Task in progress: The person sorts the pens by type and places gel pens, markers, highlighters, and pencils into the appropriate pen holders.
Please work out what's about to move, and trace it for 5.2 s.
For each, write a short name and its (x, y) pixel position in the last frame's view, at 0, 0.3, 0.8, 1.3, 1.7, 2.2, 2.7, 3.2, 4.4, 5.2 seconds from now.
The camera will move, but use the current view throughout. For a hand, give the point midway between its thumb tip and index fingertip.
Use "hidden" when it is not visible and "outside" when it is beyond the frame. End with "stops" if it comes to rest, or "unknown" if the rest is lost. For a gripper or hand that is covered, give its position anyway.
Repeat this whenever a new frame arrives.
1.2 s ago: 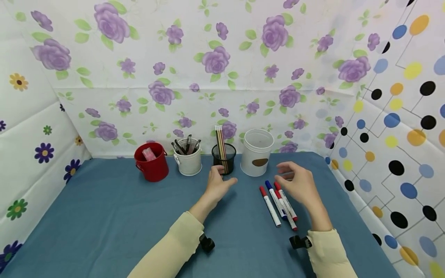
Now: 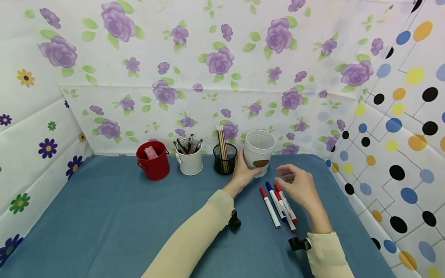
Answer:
red-capped white marker: (270, 207) (270, 207) (270, 207) (269, 208) (265, 207) (267, 197) (270, 135) (263, 130) (258, 139) (264, 147)
right hand: (272, 174) (271, 175) (263, 188) (261, 198) (259, 202) (261, 193) (266, 136) (260, 132) (257, 139) (268, 161)

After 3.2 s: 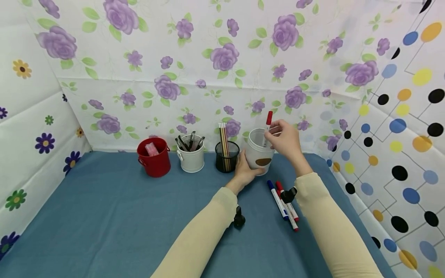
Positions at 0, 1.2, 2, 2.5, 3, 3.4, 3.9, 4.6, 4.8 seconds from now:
red-capped white marker: (267, 129) (261, 138) (266, 146) stops
blue-capped white marker: (277, 199) (277, 199) (277, 199) (277, 199) (274, 199) (272, 202) (269, 193) (272, 138) (273, 128)
right hand: (264, 130) (260, 137) (272, 160) (270, 184) (267, 189) (264, 193) (263, 184) (272, 135) (272, 124)

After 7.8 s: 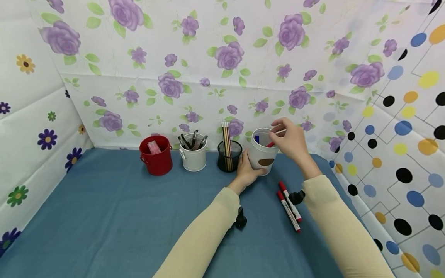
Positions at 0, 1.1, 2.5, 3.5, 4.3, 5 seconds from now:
red-capped white marker: (289, 212) (289, 211) (283, 173) (277, 123) (270, 130) (267, 133)
right hand: (267, 130) (277, 196) (276, 163) (277, 115) (270, 122) (266, 127)

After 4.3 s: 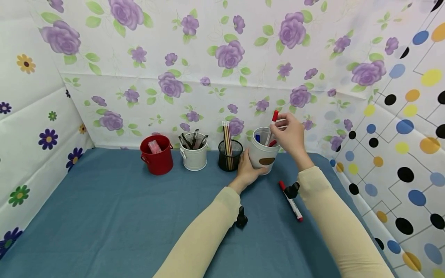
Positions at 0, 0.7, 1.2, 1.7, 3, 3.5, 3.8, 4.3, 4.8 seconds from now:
red-capped white marker: (271, 129) (268, 133) (268, 144) stops
red-capped white marker: (291, 202) (291, 202) (291, 202) (291, 202) (291, 201) (290, 201) (290, 201) (289, 180) (288, 145)
right hand: (270, 122) (267, 126) (267, 127) (283, 141) (282, 192) (281, 194) (280, 195) (282, 174) (283, 141)

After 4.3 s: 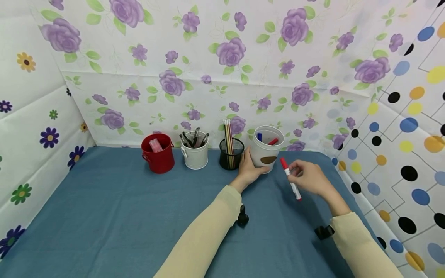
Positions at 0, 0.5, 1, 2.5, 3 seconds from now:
red-capped white marker: (291, 178) (290, 143) (284, 122) (271, 128) (263, 141)
right hand: (284, 173) (285, 140) (281, 121) (268, 126) (270, 127)

